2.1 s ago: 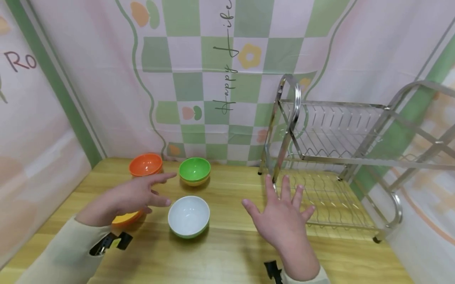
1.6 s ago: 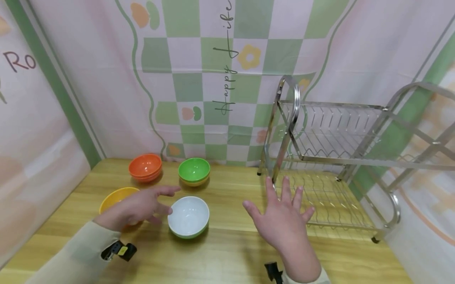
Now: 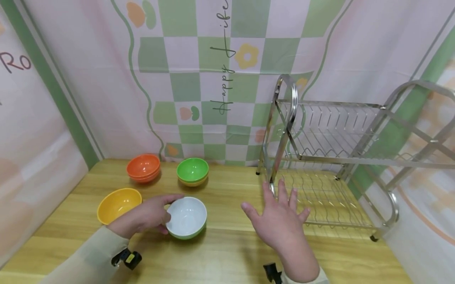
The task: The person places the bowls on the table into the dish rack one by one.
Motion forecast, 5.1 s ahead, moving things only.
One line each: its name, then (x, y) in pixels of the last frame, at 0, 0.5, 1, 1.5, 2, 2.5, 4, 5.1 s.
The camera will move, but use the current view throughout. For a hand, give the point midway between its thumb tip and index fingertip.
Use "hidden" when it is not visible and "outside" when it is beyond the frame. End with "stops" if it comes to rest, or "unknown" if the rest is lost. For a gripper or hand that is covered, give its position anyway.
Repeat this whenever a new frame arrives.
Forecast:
white bowl: (186, 216) (185, 217) (183, 214) (181, 211) (181, 206) (181, 205) (199, 211) (207, 211)
left hand: (185, 209) (185, 207) (183, 205) (182, 202) (178, 198) (178, 198) (196, 202) (202, 204)

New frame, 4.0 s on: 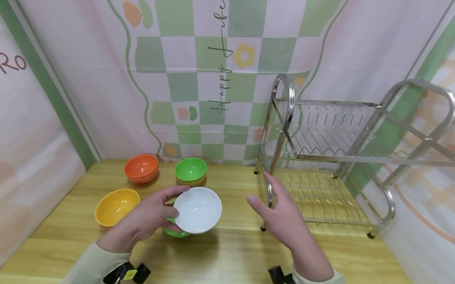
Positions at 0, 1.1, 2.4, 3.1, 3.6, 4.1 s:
white bowl: (198, 211) (205, 212) (217, 215) (221, 216) stops
left hand: (194, 202) (201, 204) (214, 206) (217, 206) stops
right hand: (266, 181) (247, 201) (246, 201) (245, 205) (245, 208) (247, 208)

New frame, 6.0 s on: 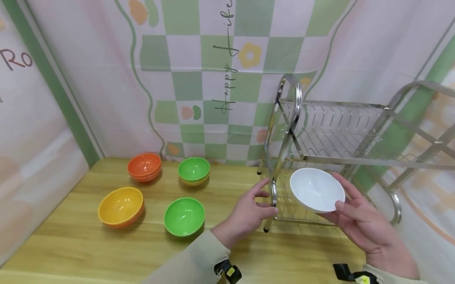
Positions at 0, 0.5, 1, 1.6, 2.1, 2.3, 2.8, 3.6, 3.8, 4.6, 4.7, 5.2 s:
white bowl: (317, 190) (315, 187) (305, 177) (293, 173) (286, 171) stops
right hand: (343, 188) (340, 185) (324, 172) (302, 165) (296, 163) (291, 164) (290, 163) (290, 162) (293, 157) (314, 166) (313, 168) (305, 175)

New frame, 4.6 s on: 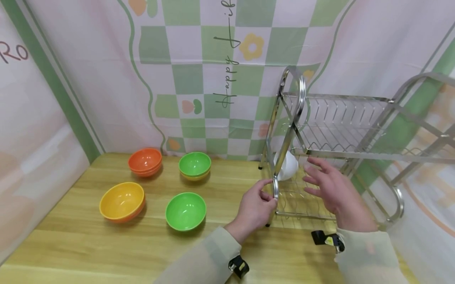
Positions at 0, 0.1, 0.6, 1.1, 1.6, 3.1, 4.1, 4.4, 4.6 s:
left hand: (285, 191) (285, 191) (286, 190) (285, 190) (285, 190) (221, 182) (177, 203) stops
right hand: (316, 161) (315, 163) (307, 170) (300, 176) (289, 181) (285, 180) stops

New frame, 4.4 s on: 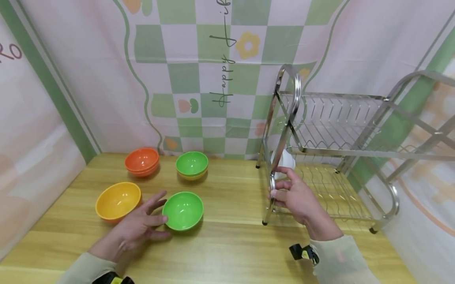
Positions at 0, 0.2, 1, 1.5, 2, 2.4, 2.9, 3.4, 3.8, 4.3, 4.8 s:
green bowl: (183, 211) (183, 211) (183, 211) (183, 211) (183, 211) (183, 208) (184, 208) (187, 208) (193, 208) (204, 211) (210, 212)
left hand: (176, 203) (177, 204) (181, 206) (182, 207) (181, 206) (180, 204) (182, 204) (184, 204) (189, 204) (199, 207) (207, 207)

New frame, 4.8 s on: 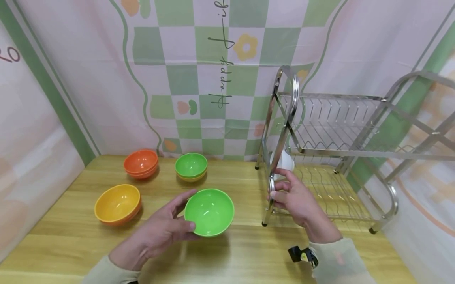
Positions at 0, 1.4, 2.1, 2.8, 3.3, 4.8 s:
green bowl: (209, 213) (218, 216) (221, 213) (225, 215) (226, 215) (250, 217)
left hand: (206, 209) (214, 209) (216, 207) (221, 209) (221, 209) (239, 206)
right hand: (282, 180) (271, 195) (261, 194) (253, 202) (252, 204) (277, 204)

